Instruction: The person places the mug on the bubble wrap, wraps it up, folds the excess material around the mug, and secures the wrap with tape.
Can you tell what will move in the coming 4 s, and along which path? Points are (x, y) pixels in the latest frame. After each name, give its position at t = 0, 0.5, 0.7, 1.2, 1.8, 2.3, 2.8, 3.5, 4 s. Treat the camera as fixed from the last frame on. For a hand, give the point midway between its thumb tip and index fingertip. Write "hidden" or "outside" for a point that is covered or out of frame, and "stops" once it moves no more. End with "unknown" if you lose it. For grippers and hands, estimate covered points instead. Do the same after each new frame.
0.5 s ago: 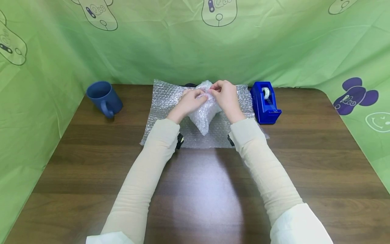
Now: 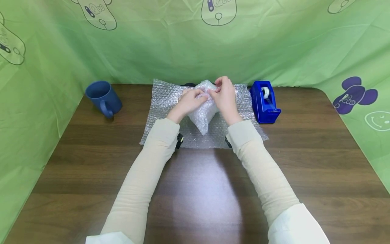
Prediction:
left hand: (211, 96) (211, 96) (211, 96) (210, 97) (211, 96) (212, 94) (214, 92) (214, 92) (214, 88)

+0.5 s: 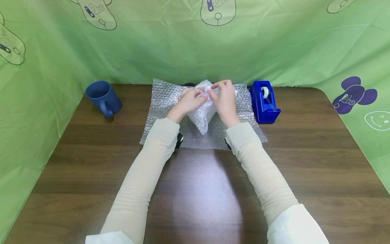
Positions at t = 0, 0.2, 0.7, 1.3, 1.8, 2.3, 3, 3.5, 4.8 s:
left hand: (211, 96) (210, 96) (210, 96) (210, 96) (212, 94) (213, 92) (214, 92) (214, 88) (195, 86)
right hand: (214, 89) (214, 87) (215, 86) (218, 85) (219, 85) (220, 85) (219, 85) (219, 85) (227, 86)

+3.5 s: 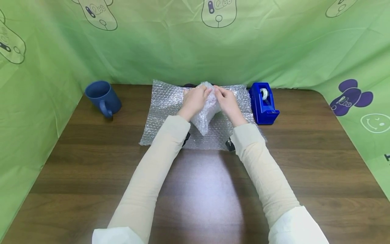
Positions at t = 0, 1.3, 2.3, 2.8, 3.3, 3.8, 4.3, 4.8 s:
pink mug in bubble wrap: (205, 109) (204, 106) (203, 106) (204, 101) (185, 95) (157, 98) (134, 100) (132, 103)
left hand: (214, 89) (195, 87) (199, 87) (198, 82) (178, 78) (146, 83) (120, 86) (116, 91)
right hand: (219, 87) (227, 87) (223, 98) (223, 92) (204, 86) (172, 89) (147, 95) (143, 103)

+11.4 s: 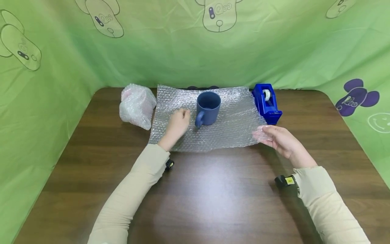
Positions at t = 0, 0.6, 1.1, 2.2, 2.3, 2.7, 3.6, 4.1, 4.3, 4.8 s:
bubble wrap sheet: (206, 127) (196, 123) (192, 120) (193, 118) (193, 118) (193, 119) (193, 118) (193, 120) (193, 119) (196, 120)
left hand: (192, 111) (171, 117) (172, 120) (170, 120) (169, 120) (168, 120) (163, 113) (170, 107) (174, 100) (197, 89)
right hand: (265, 129) (253, 106) (237, 97) (220, 105) (219, 105) (219, 110) stops

